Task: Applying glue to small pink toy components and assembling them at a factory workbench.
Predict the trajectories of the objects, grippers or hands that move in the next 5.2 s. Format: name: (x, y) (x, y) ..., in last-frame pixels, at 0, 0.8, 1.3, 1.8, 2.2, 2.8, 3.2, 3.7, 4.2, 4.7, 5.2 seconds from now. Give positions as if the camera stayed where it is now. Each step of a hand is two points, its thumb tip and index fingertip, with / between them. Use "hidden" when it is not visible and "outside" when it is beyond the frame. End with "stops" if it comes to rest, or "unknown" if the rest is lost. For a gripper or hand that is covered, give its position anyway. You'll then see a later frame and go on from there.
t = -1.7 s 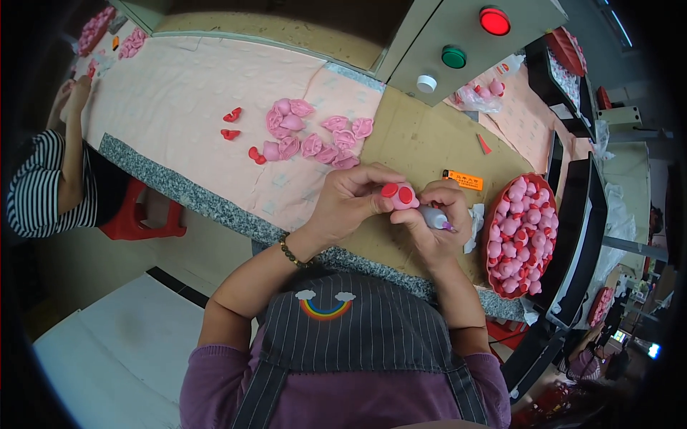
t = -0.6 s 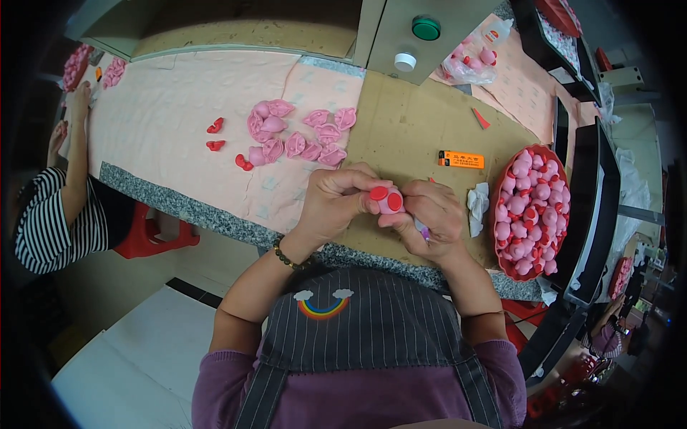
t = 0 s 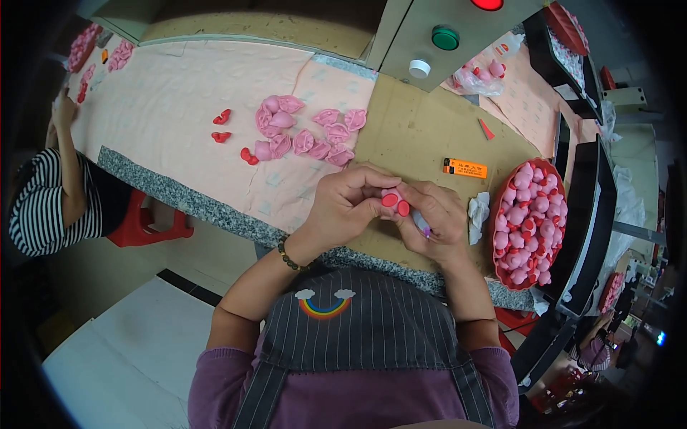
small glue bottle with purple nozzle: (420, 220) (429, 209) (428, 217) (399, 217) (393, 213) (505, 230) (497, 258) (416, 226) (375, 170) (353, 197) (367, 210)
red toy feet piece: (249, 157) (249, 157) (249, 157) (249, 157) (249, 157) (249, 157) (249, 157) (249, 157) (243, 157) (247, 174) (337, 198)
left hand: (390, 202)/(397, 181) (394, 206)/(396, 185) (393, 200)/(397, 189) (379, 200)/(380, 195) (378, 197)/(377, 185) (375, 188)/(377, 158) (374, 191)/(379, 169) (333, 215)/(339, 201) (258, 156)/(247, 137) (260, 171)/(258, 161) (321, 190)/(328, 187)
right hand: (397, 208)/(403, 188) (392, 203)/(404, 181) (388, 204)/(406, 189) (385, 207)/(394, 189) (385, 207)/(392, 185) (507, 229)/(519, 222) (482, 238)/(498, 247) (396, 222)/(401, 219) (359, 170)/(357, 155) (332, 200)/(329, 186) (340, 208)/(337, 191)

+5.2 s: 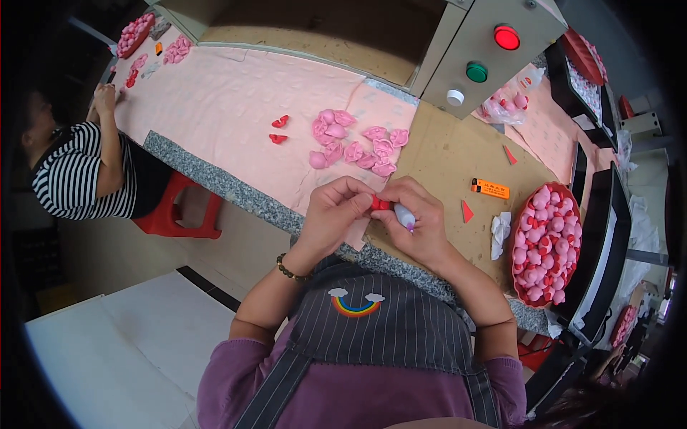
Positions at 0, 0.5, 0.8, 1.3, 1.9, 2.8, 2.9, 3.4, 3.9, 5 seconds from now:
small glue bottle with purple nozzle: (405, 216) (437, 214) (448, 206) (450, 210) (448, 201) (430, 193) (431, 191) (426, 193) (426, 197) (467, 191)
red toy feet piece: (379, 204) (412, 203) (422, 195) (424, 199) (426, 195) (408, 189) (407, 189) (396, 186) (396, 188) (402, 188)
pink toy half shell: (318, 160) (319, 165) (357, 178) (406, 190) (418, 191) (408, 181) (407, 181) (403, 183) (400, 184) (413, 191)
left hand: (366, 195)/(371, 194) (324, 169)/(322, 157) (343, 177)/(352, 161) (408, 192)/(413, 174) (414, 196)/(420, 183) (398, 185)/(402, 169) (400, 186)/(403, 171) (394, 188)/(396, 167) (401, 195)/(403, 160) (405, 194)/(411, 174)
right hand: (381, 212)/(381, 197) (409, 213)/(410, 194) (417, 207)/(425, 187) (418, 209)/(427, 191) (419, 198)/(429, 191) (415, 190)/(420, 181) (415, 191)/(418, 180) (413, 193)/(415, 189) (412, 196)/(411, 193) (458, 201)/(465, 183)

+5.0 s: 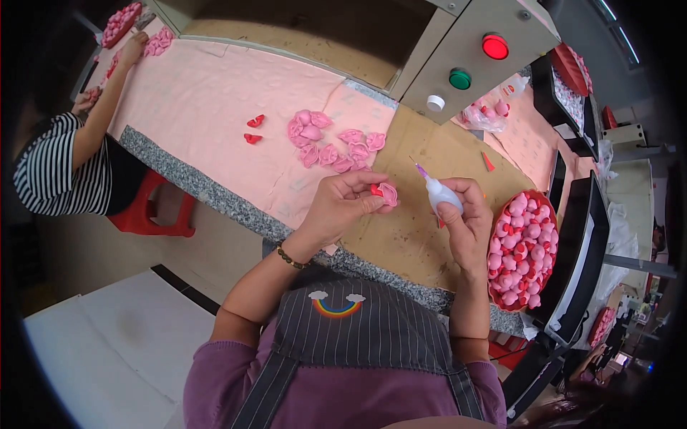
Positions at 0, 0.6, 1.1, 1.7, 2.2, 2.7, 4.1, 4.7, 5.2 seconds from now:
small glue bottle with purple nozzle: (442, 196) (445, 219) (437, 218) (435, 220) (438, 219) stops
left hand: (379, 197)/(386, 177) (384, 204)/(389, 188) (384, 207)/(391, 190) (385, 207)/(392, 191) (384, 208)/(391, 191) (384, 211)/(393, 191) (383, 207)/(389, 183) (381, 204)/(387, 180) (381, 199)/(386, 176)
right hand: (433, 206)/(440, 187) (429, 221)/(447, 211) (421, 218)/(440, 210) (419, 221)/(438, 211) (422, 220)/(441, 212) (420, 220)/(439, 212) (425, 218)/(442, 212) stops

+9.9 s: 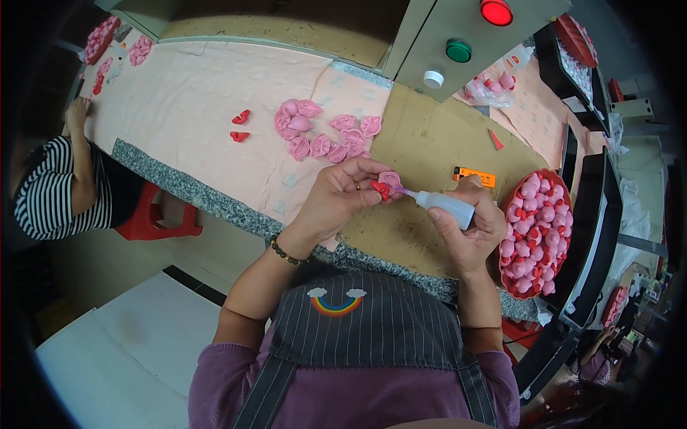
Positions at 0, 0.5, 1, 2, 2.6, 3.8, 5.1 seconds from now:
small glue bottle with purple nozzle: (448, 209) (444, 206) (445, 209) (454, 188) (405, 133) (445, 205) (440, 207)
red toy feet piece: (381, 190) (382, 190) (373, 180) (355, 212) (313, 175) (392, 183) (396, 189)
pink toy half shell: (391, 182) (392, 183) (384, 173) (363, 203) (323, 173) (399, 183) (401, 186)
pink toy half shell: (370, 125) (370, 125) (370, 125) (370, 125) (368, 132) (411, 184) (406, 187)
left hand: (382, 194)/(389, 169) (383, 196)/(391, 171) (369, 181)/(381, 156) (352, 216)/(362, 190) (311, 179)/(317, 155) (385, 185)/(396, 168) (391, 193)/(398, 172)
right hand: (433, 210)/(447, 202) (429, 208)/(444, 200) (431, 210)/(445, 203) (418, 184)/(428, 173) (380, 136)/(376, 125) (412, 198)/(421, 174) (407, 200)/(413, 184)

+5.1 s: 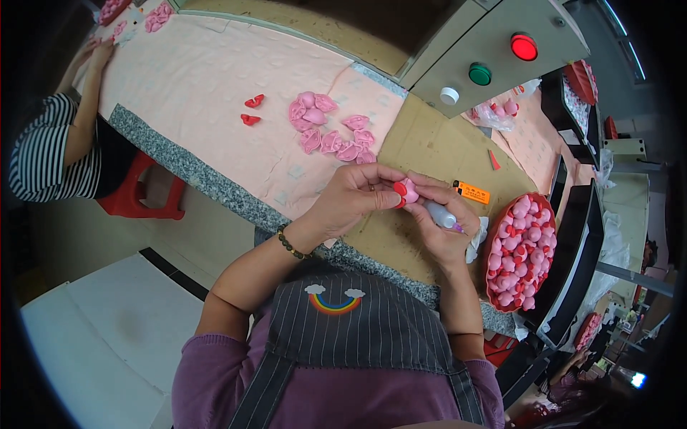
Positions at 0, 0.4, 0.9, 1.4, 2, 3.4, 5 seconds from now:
small glue bottle with purple nozzle: (440, 214) (435, 214) (439, 222) (441, 227) (437, 230) (456, 218) (448, 208)
red toy feet piece: (400, 193) (403, 199) (407, 206) (417, 206) (414, 206) (410, 189) (406, 195)
pink toy half shell: (412, 192) (413, 196) (414, 199) (428, 199) (425, 197) (427, 184) (419, 186)
left hand: (396, 196)/(404, 177) (399, 204)/(405, 182) (400, 210)/(405, 188) (403, 215)/(418, 188) (400, 210)/(415, 189) (404, 185)/(409, 181) (399, 194)/(405, 180)
right hand: (410, 205)/(418, 190) (405, 203)/(417, 186) (404, 212)/(413, 192) (400, 221)/(417, 194) (398, 220)/(419, 193) (424, 199)/(430, 183) (416, 197)/(415, 185)

